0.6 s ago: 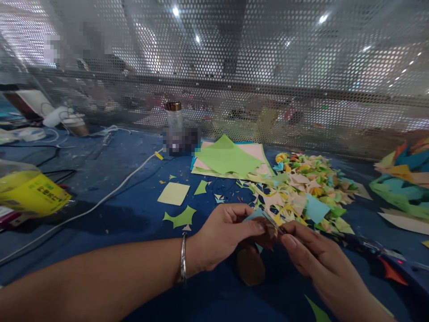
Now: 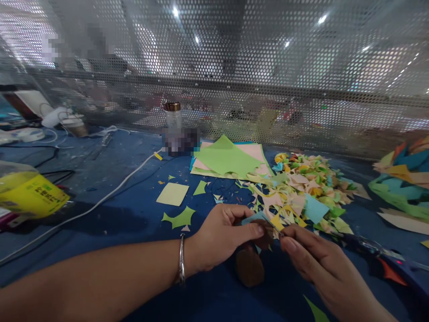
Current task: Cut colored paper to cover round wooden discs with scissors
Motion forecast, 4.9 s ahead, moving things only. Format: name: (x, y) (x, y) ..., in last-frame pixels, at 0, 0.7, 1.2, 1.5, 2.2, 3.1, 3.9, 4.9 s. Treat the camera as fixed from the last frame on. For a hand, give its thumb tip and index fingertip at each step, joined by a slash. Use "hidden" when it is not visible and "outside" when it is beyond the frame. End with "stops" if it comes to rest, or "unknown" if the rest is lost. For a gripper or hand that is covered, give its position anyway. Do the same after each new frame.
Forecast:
scissors with dark red handles: (279, 233) (285, 227) (290, 234) (279, 229) hidden (279, 232) (279, 231) (281, 234)
small wooden disc: (264, 233) (262, 235) (265, 235) (254, 217) (262, 228) stops
light blue paper piece: (256, 218) (258, 221) (264, 225) (250, 207) (257, 217) (257, 214) (258, 212) (262, 214)
left hand: (272, 233)/(267, 237) (268, 237)/(265, 241) (285, 243)/(275, 243) (265, 215)/(261, 221) (277, 231)/(273, 236) (275, 234)/(253, 242) (273, 231)/(259, 241) (276, 236)/(250, 245)
right hand: (281, 240)/(285, 260) (282, 233)/(283, 247) (277, 237)/(279, 249) (284, 233)/(285, 254) unknown

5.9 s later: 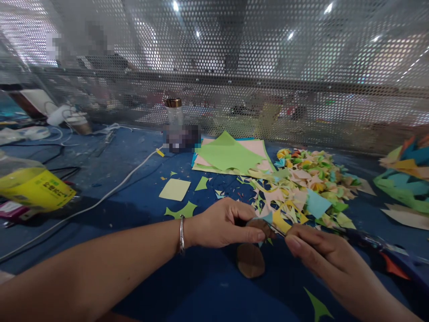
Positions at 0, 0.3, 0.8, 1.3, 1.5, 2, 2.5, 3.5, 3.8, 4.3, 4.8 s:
scissors with dark red handles: (280, 233) (279, 234) (278, 237) (276, 238) (278, 231) (290, 238) (283, 230) (290, 219) (294, 211) (296, 214) (286, 232)
small wooden disc: (259, 228) (259, 230) (257, 236) (256, 238) (256, 236) (264, 236) (266, 225) (257, 218) (242, 222) (236, 223) (245, 258)
light blue paper piece: (267, 218) (267, 221) (259, 228) (257, 230) (264, 230) hidden hidden hidden hidden hidden hidden
left hand: (273, 242)/(253, 248) (270, 246)/(263, 256) (262, 253)/(264, 260) (262, 256)/(267, 262) (263, 255)/(268, 260) (277, 256)/(263, 260) (285, 235)/(271, 241) (266, 223)/(261, 230) (243, 225)/(245, 215) (233, 233)/(241, 216) (253, 282)/(250, 250)
right hand: (284, 235)/(301, 262) (283, 239)/(301, 266) (279, 243)/(295, 269) (277, 243)/(294, 269) (280, 239)/(294, 263) (271, 239)/(273, 245) (284, 229)/(281, 244) (295, 220)/(306, 245) (297, 218)/(302, 240) (295, 223)/(300, 239) (271, 232)/(291, 246)

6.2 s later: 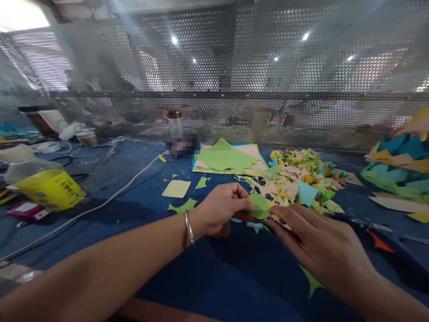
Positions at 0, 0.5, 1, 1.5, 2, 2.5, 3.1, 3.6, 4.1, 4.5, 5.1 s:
round green paper piece: (259, 206) (263, 212) (264, 215) (264, 215) (264, 217) (268, 215) (273, 221) (270, 221) (265, 215) (264, 214) (268, 218)
left hand: (257, 206)/(248, 199) (260, 220)/(268, 225) (277, 232)/(270, 227) (269, 222)/(266, 226) (259, 226)/(256, 228) (258, 218)/(257, 211) (273, 231)/(270, 225) (271, 227)/(272, 229) (271, 216)/(261, 213) (268, 217)/(265, 220) (273, 231)/(272, 232)
right hand: (276, 221)/(270, 214) (275, 214)/(276, 222) (275, 219)/(277, 229) (274, 216)/(274, 223) (273, 222)/(278, 233) (277, 222)/(285, 233) (280, 225)/(278, 236) (281, 226)/(282, 238) (280, 224)/(268, 223) (276, 222)/(269, 225) (275, 223)/(276, 230)

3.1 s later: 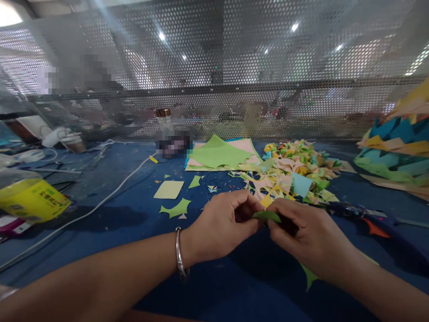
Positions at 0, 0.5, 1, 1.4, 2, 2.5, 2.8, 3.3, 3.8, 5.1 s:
round green paper piece: (267, 216) (264, 216) (258, 211) (257, 210) (262, 214) (260, 215) (259, 215) (259, 216) (262, 220) (257, 218)
left hand: (267, 227)/(263, 221) (265, 223)/(266, 225) (264, 211)/(254, 210) (262, 212)/(259, 216) (267, 227)/(266, 228) (255, 225)/(258, 232) (259, 223)/(262, 228) (278, 237)/(265, 234) (284, 241)/(266, 240) (265, 223)/(256, 219)
right hand: (274, 220)/(272, 231) (275, 221)/(276, 233) (273, 219)/(261, 219) (270, 217)/(263, 221) (269, 219)/(270, 226) (268, 216)/(264, 218) (268, 215)/(265, 221) (268, 217)/(269, 226) (267, 215)/(276, 228) (266, 221)/(268, 232)

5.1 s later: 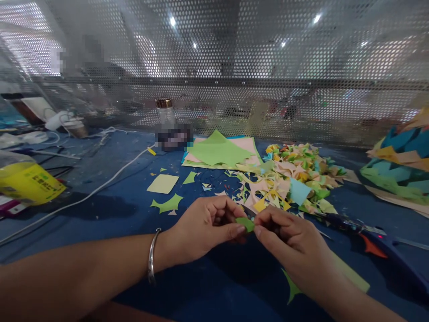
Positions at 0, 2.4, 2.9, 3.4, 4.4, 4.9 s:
light blue paper piece: hidden (242, 194) (244, 196) (238, 187) (244, 186) (250, 189)
round green paper piece: (246, 224) (232, 252) stops
left hand: (253, 231)/(245, 225) (248, 191)/(242, 193) (250, 197)/(247, 196) (252, 185)/(242, 190) (254, 188)/(244, 193) (256, 187)/(249, 196)

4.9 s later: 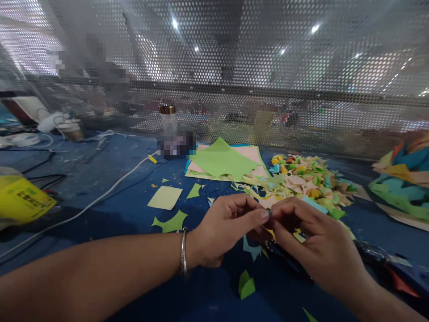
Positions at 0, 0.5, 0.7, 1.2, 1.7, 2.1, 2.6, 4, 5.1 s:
light blue paper piece: (267, 214) (260, 213) (261, 213) (262, 213) (264, 213) (262, 215) (265, 216) (258, 210) (265, 217)
left hand: (281, 218)/(266, 222) (282, 222)/(265, 220) (280, 221)/(264, 221) (278, 221)/(260, 221) (270, 218)/(257, 218) (269, 223)/(264, 225) (254, 220)/(250, 218) (259, 211)/(252, 212) (273, 226)/(269, 227)
right hand: (273, 219)/(273, 227) (273, 218)/(272, 224) (272, 218)/(272, 223) (271, 217)/(271, 224) (269, 217)/(266, 221) (269, 222)/(272, 229) (271, 222)/(275, 229) (271, 219)/(265, 215) (270, 218)/(270, 225)

